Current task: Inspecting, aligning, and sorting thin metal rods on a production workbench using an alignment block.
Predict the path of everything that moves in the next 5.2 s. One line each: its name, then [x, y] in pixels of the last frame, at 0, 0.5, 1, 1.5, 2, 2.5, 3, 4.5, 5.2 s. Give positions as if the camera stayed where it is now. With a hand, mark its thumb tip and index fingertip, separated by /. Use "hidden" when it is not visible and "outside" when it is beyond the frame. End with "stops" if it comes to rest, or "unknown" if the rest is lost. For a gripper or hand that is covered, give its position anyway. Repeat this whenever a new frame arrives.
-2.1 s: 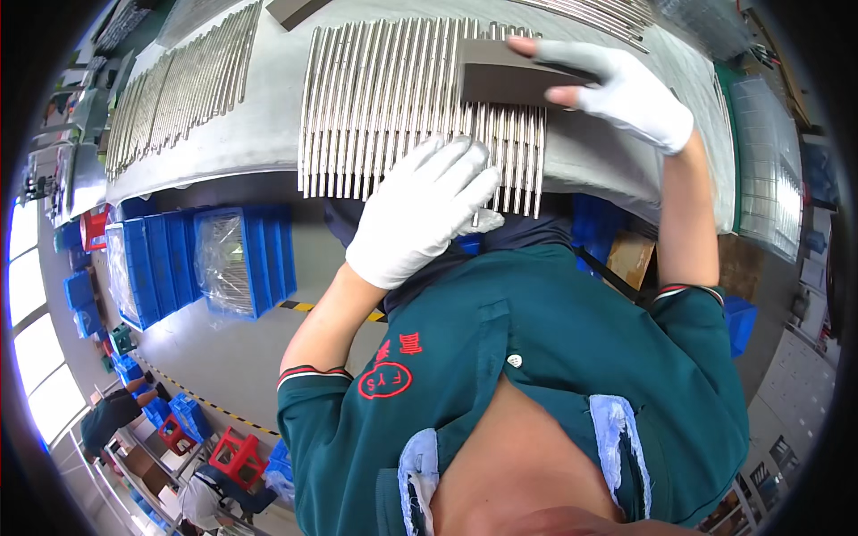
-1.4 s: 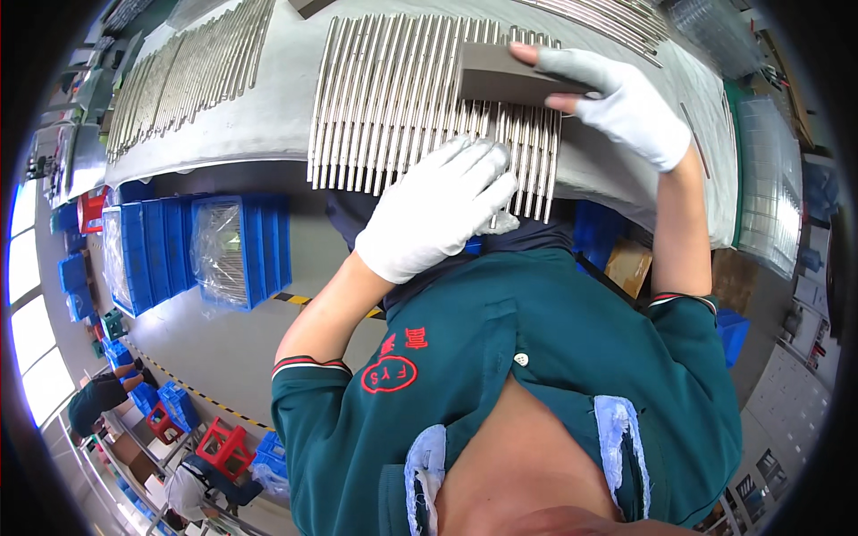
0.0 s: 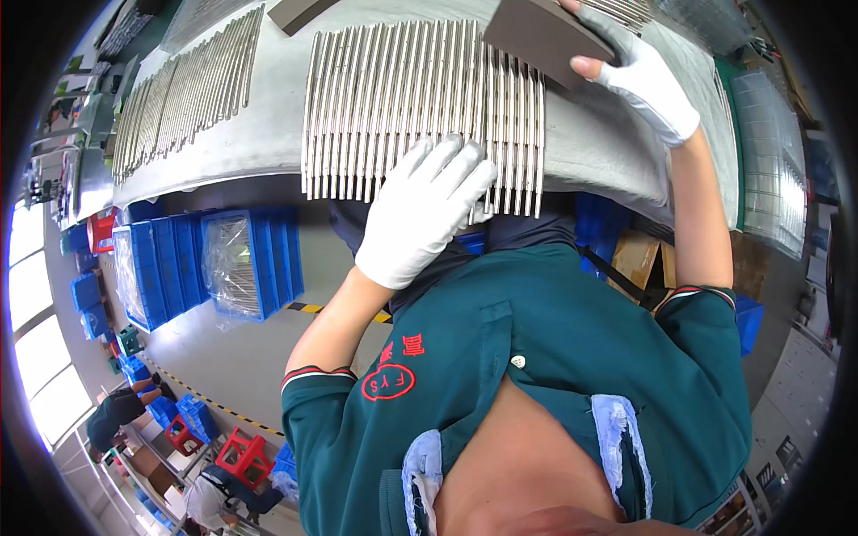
dark gray block: [543, 38] [534, 73] [659, 29] [659, 37] [654, 37] [649, 50] [656, 59] [719, 85] [633, 17]
row of shiny metal rods: [422, 114] [422, 114] [424, 111] [426, 106] [426, 106] [426, 106] [426, 106] [495, 107] [498, 109]
left hand: [466, 198]/[486, 159] [494, 218]/[492, 165] [489, 220]/[488, 159] [481, 227]/[461, 179] [418, 236]/[385, 213] [312, 194]/[290, 172] [232, 63]/[278, 46] [287, 51]/[340, 30] [324, 45]/[366, 25]
right hand: [570, 59]/[564, 3] [560, 95]/[516, 42] [666, 48]/[687, 14] [659, 62]/[693, 47] [650, 60]/[692, 41] [645, 79]/[691, 52] [645, 95]/[702, 69] [735, 119]/[716, 94] [679, 39]/[636, 10]

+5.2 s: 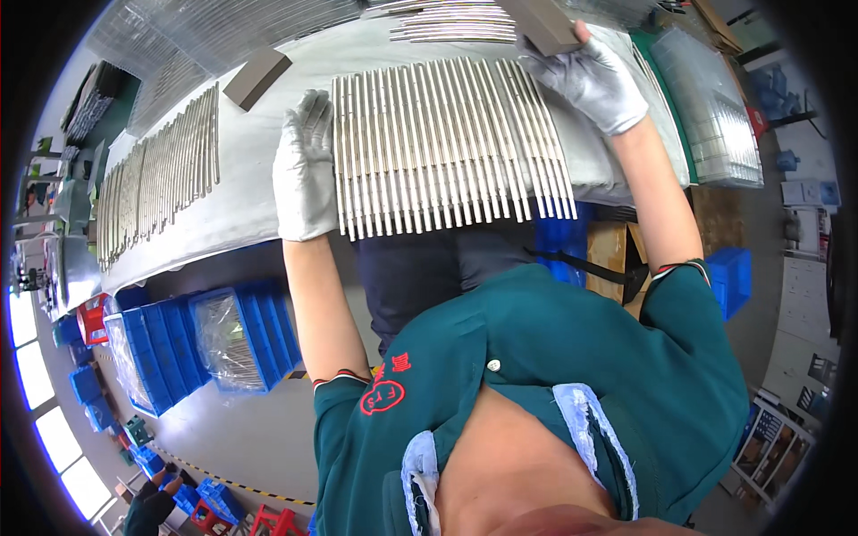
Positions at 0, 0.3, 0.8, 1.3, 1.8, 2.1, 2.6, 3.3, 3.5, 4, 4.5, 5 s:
dark gray block: [542, 21] [524, 16] [522, 39] [492, 39] [505, 49] [543, 53] [480, 54] [387, 47] [418, 55] [460, 51] [478, 55] [345, 53]
left hand: [278, 117]/[311, 92] [274, 118]/[311, 95] [268, 126]/[296, 104] unknown
right hand: [586, 27]/[543, 15] [567, 19]/[510, 20] [568, 37]/[521, 52] [544, 28]/[491, 45] [554, 35]/[504, 52] [585, 44]/[536, 63] [532, 37]/[481, 54] [433, 21]/[389, 52] [468, 25]/[424, 59] [504, 25]/[457, 60] [517, 36]/[476, 69] [360, 23]/[323, 72]

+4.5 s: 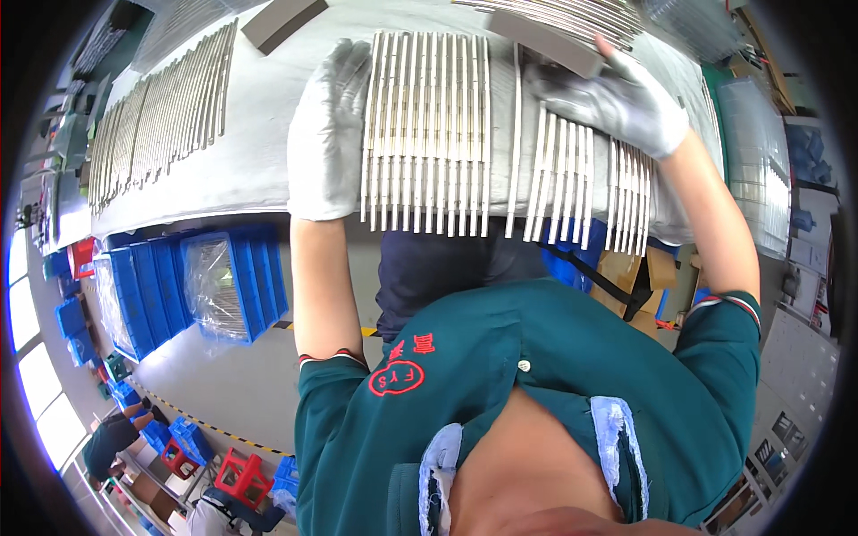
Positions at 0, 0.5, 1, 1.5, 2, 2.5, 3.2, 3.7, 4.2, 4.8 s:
dark gray block: [544, 43] [393, 6] [461, 15] [638, 124] [579, 106] [501, 84] [616, 119] [601, 113] [619, 121] [650, 135]
row of shiny metal rods: [476, 138] [477, 143] [517, 142] [537, 139] [536, 141] [539, 145] [537, 145] [542, 148] [542, 150] [551, 149]
left hand: [315, 71]/[346, 42] [276, 80]/[320, 52] [327, 75]/[375, 51] [344, 73]/[405, 50] [355, 72]/[408, 51] [364, 66]/[414, 43] [347, 73]/[399, 51] stops
right hand: [595, 36]/[538, 56] outside/[363, 22] [513, 5]/[466, 42] [668, 146]/[656, 93] [609, 132]/[582, 85] [546, 104]/[508, 55] [649, 151]/[630, 101] [633, 145]/[608, 92] [653, 157]/[632, 105] [665, 159]/[650, 110]

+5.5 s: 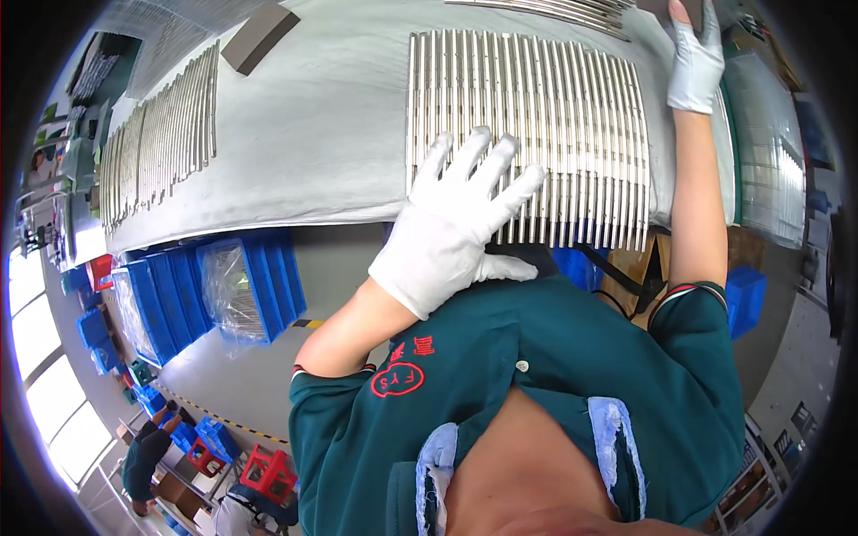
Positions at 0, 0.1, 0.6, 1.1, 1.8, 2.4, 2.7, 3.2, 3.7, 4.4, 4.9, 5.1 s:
dark gray block: [668, 11] [676, 6] outside outside hidden hidden hidden hidden hidden hidden hidden hidden
row of shiny metal rods: [528, 134] [522, 133] [519, 132] [514, 136] [520, 137] [510, 130] [509, 131] [508, 133] [476, 131] stops
left hand: [521, 271]/[534, 168] [513, 271]/[525, 166] [491, 273]/[507, 174] [481, 261]/[501, 180] [567, 268]/[615, 203] [517, 268]/[556, 192] unknown
right hand: [678, 1]/outside [688, 8]/outside [685, 11]/[702, 4] [683, 10]/[702, 4] outside [728, 34]/outside [697, 5]/outside [698, 5]/outside outside stops

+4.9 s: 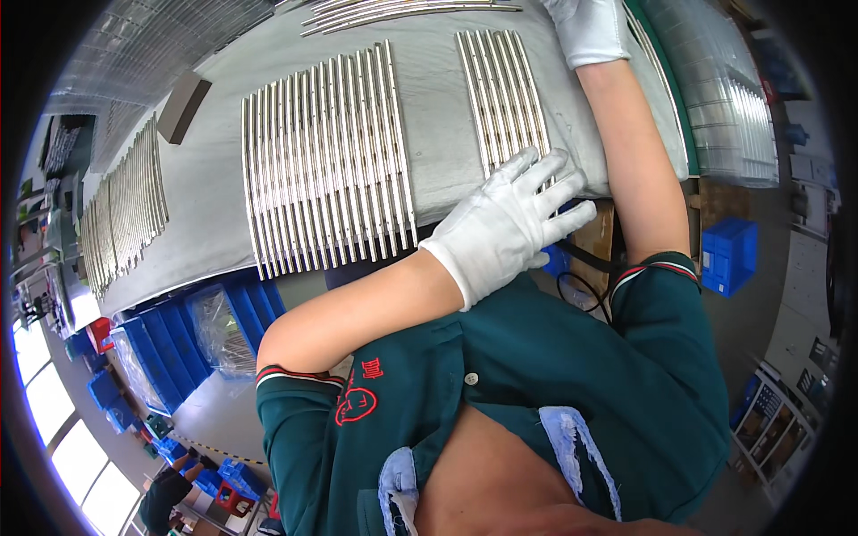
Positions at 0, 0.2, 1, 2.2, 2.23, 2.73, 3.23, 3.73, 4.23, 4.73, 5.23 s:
dark gray block: hidden hidden outside hidden hidden outside outside [464, 51] [455, 81] [426, 74] [550, 56]
row of shiny metal rods: [379, 150] [379, 148] [372, 150] [409, 144] [409, 144] [410, 144] [413, 142] [413, 143] [422, 140] [416, 140] [431, 113]
left hand: [543, 257]/[588, 207] [520, 259]/[566, 207] [494, 261]/[524, 189] [395, 265]/[353, 162] [401, 265]/[361, 163] [384, 237]/[328, 137] [389, 225]/[326, 122] [185, 184]/[271, 99] unknown
right hand: outside outside outside outside outside outside outside [505, 71]/[474, 15] [504, 93]/[455, 51] [465, 86]/[414, 45] [581, 81]/[557, 19]

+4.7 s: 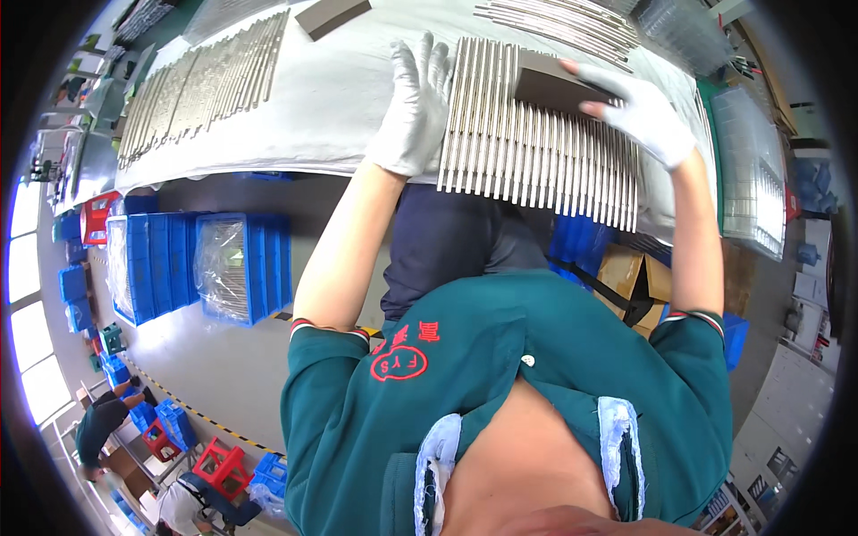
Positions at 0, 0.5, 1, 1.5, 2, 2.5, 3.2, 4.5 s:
dark gray block: [559, 87] [640, 112] [559, 107] [580, 82] [581, 92] [508, 105] [541, 106] [608, 82]
left hand: [384, 48]/[434, 36] [390, 26]/[428, 20] [403, 36]/[436, 35] [492, 193]/[516, 152] [494, 217]/[519, 174] [519, 237]/[525, 189] [523, 244]/[534, 192] [523, 243]/[530, 188]
right hand: [583, 107]/[559, 63] [655, 138]/[653, 88] [579, 131]/[560, 79] [594, 112]/[596, 63] [598, 125]/[603, 75] [544, 134]/[520, 90] [578, 132]/[549, 87] [628, 102]/[639, 62]

